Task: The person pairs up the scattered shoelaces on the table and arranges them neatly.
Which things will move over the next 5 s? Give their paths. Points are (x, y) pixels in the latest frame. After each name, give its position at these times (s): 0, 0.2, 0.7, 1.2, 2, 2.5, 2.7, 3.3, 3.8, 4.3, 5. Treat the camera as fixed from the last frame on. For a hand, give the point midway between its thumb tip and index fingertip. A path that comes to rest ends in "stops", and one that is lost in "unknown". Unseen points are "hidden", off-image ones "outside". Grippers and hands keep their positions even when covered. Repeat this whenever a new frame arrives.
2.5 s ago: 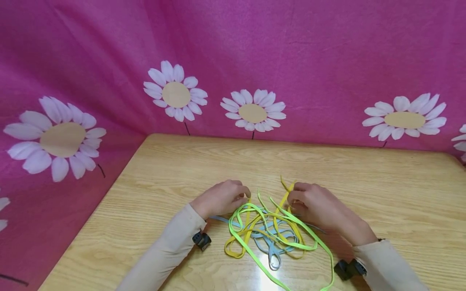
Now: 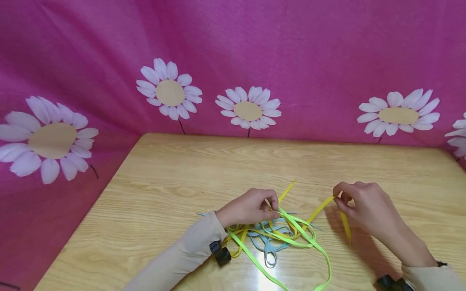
yellow shoelace: (297, 234) (298, 233) (304, 222) (282, 203) (299, 191) (312, 216) (308, 206) (300, 165) (286, 173) (284, 181) (281, 163)
neon green shoelace: (303, 232) (304, 231) (281, 235) stops
left hand: (278, 211) (286, 209) (311, 220) (279, 207) (237, 186) (265, 206) (255, 192) (209, 151) (180, 161) (174, 171) (181, 154)
right hand: (333, 196) (338, 196) (345, 194) (347, 198) (384, 180) (387, 179) (389, 178) (400, 172) (398, 182) (398, 185) (383, 170)

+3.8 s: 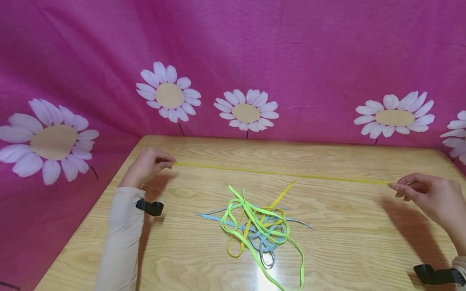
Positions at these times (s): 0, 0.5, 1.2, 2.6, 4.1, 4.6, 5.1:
yellow shoelace: (282, 175) (281, 182) (279, 165) stops
yellow shoelace: (246, 231) (246, 231) (246, 231) (246, 231) (246, 231) (246, 229) (236, 207)
left hand: (179, 163) (173, 172) (181, 156) (178, 153) (234, 171) (263, 211) (239, 212)
right hand: (393, 183) (393, 187) (380, 172) (381, 167) (297, 187) (291, 195) (308, 180)

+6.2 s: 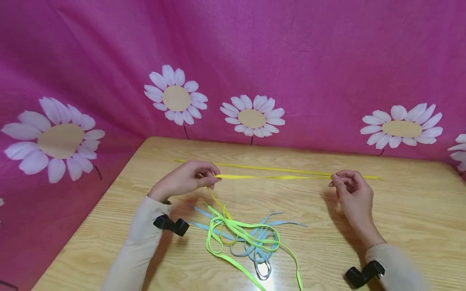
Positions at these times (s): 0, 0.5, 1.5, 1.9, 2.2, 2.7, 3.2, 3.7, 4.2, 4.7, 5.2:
yellow shoelace: (240, 177) (263, 180) (285, 187) (284, 181) (283, 180) (282, 174) stops
left hand: (221, 180) (206, 178) (179, 172) (179, 167) (178, 165) (181, 164) (183, 164) (183, 162) stops
right hand: (332, 175) (370, 175) (403, 192) (396, 189) (393, 183) (388, 181) (385, 182) stops

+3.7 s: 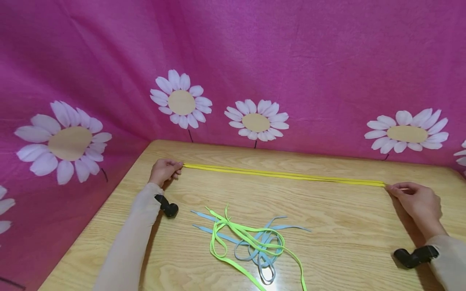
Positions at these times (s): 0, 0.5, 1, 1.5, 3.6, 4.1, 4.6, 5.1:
left hand: (187, 164) (187, 163) (188, 163) (188, 163) (201, 169) (223, 201) (241, 226) (233, 231)
right hand: (389, 185) (389, 186) (388, 185) (390, 185) (386, 184) (341, 199) (293, 245) (294, 252)

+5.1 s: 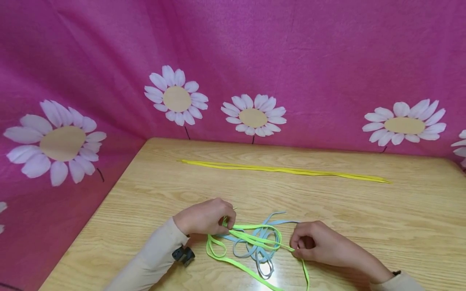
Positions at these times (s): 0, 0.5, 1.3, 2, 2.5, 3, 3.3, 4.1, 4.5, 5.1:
neon green shoelace: (273, 243) (274, 242) (273, 226) (290, 213) (297, 207) (297, 207) (291, 208) (285, 194) (283, 191) (278, 191)
left hand: (232, 227) (231, 227) (224, 227) (210, 216) (207, 206) (196, 198) (186, 192) (175, 180) (176, 178) (178, 177)
right hand: (293, 247) (293, 246) (303, 222) (340, 204) (363, 204) (376, 215) (384, 216) (389, 195) (392, 198) (378, 191)

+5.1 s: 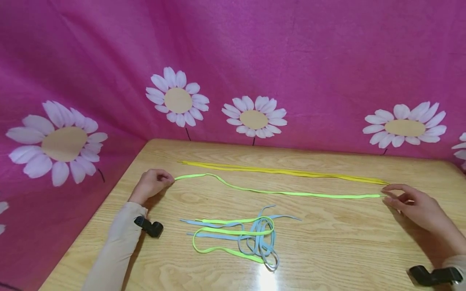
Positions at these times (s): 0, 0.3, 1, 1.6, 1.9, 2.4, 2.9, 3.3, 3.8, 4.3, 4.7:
left hand: (178, 178) (177, 177) (176, 175) (178, 175) (178, 176) (178, 176) (177, 175) (182, 176) (191, 191) (208, 216) (214, 222)
right hand: (379, 193) (382, 198) (392, 197) (394, 197) (394, 196) (393, 195) (395, 192) (387, 183) (348, 190) (276, 256) (265, 265)

